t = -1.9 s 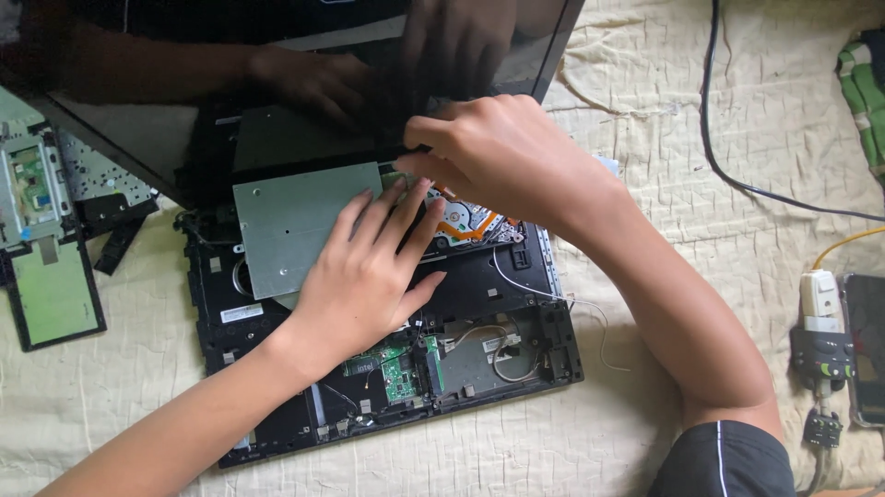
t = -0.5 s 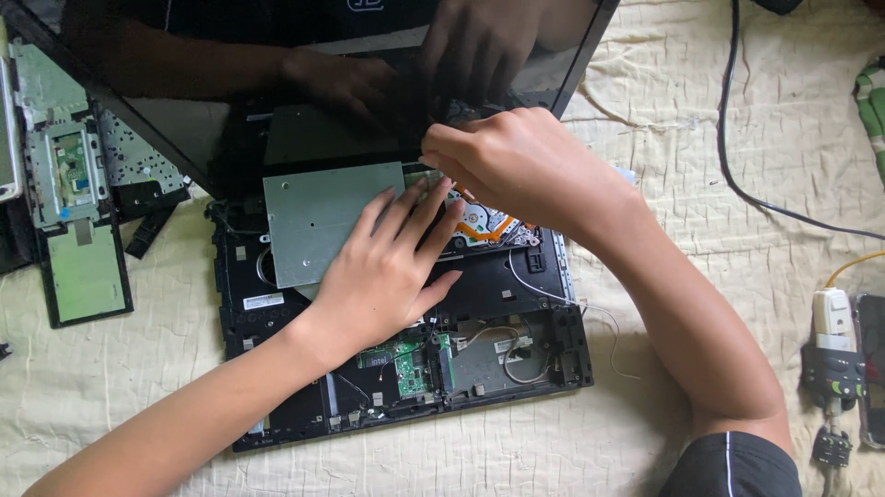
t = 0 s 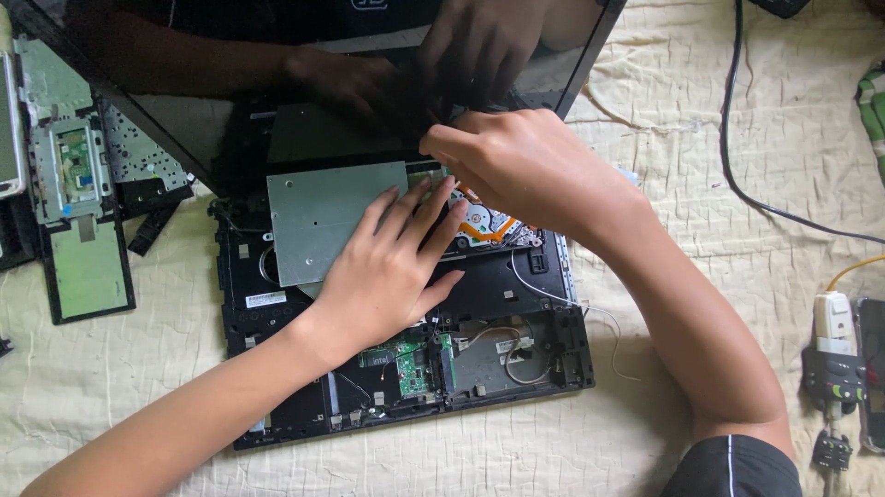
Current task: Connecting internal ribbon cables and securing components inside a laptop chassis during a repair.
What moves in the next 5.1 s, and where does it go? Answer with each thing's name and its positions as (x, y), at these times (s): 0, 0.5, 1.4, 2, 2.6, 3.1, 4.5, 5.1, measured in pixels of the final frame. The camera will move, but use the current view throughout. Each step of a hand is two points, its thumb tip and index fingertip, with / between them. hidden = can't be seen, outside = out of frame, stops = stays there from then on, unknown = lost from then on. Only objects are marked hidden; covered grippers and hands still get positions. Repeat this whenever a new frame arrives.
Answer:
right hand: (456, 155)/(450, 153) (459, 152)/(441, 142) (449, 151)/(446, 138) (453, 151)/(439, 142) (454, 148)/(439, 132) (457, 149)/(419, 129) (450, 148)/(416, 140) (455, 150)/(420, 128)

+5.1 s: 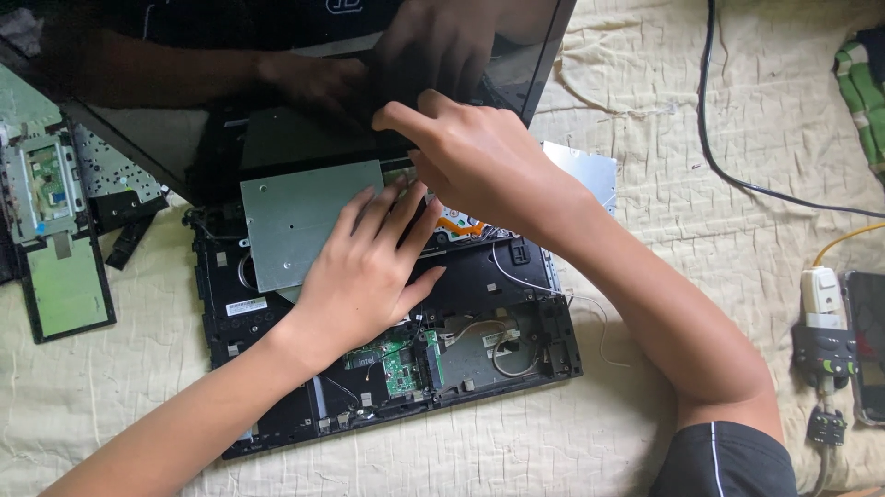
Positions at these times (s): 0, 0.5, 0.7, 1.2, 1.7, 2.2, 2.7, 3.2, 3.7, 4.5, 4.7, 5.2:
right hand: (425, 145)/(388, 124) (428, 129)/(409, 125) (432, 129)/(410, 126) (434, 141)/(410, 136) (433, 140)/(412, 134) (435, 144)/(414, 134) (437, 141)/(414, 134) (438, 140)/(415, 136) (440, 140)/(418, 140) (440, 143)/(417, 140) (438, 142)/(416, 140) (442, 154)/(417, 143)

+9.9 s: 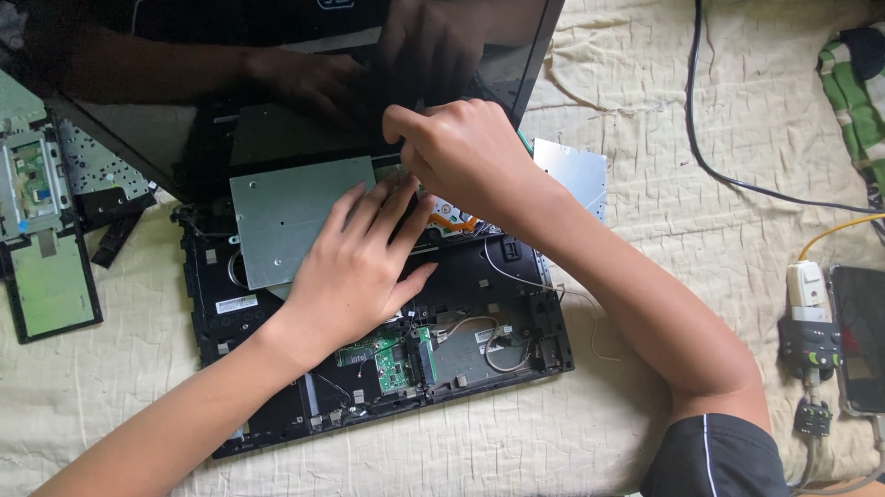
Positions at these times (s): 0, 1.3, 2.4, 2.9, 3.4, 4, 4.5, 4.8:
right hand: (425, 137)/(405, 137) (437, 176)/(451, 174) (438, 174)/(451, 171) (449, 181)/(446, 166) stops

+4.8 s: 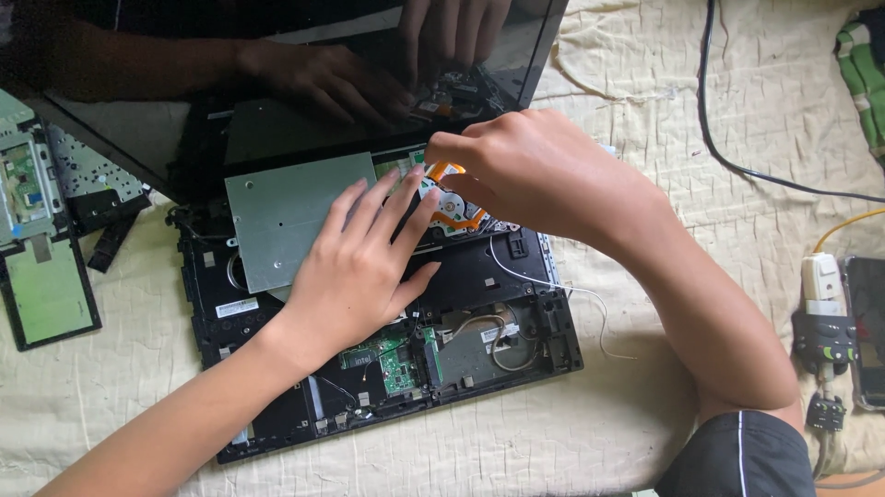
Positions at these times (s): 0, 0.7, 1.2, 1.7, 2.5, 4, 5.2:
small thin screwdriver: hidden (431, 161) (431, 162) (432, 163) (434, 161) (453, 148) hidden
right hand: (451, 181)/(452, 166) (455, 175)/(455, 163) (457, 176)/(456, 163) (462, 176)/(459, 159) (463, 174)/(458, 159) (473, 152)/(460, 141) (452, 175)/(473, 184)

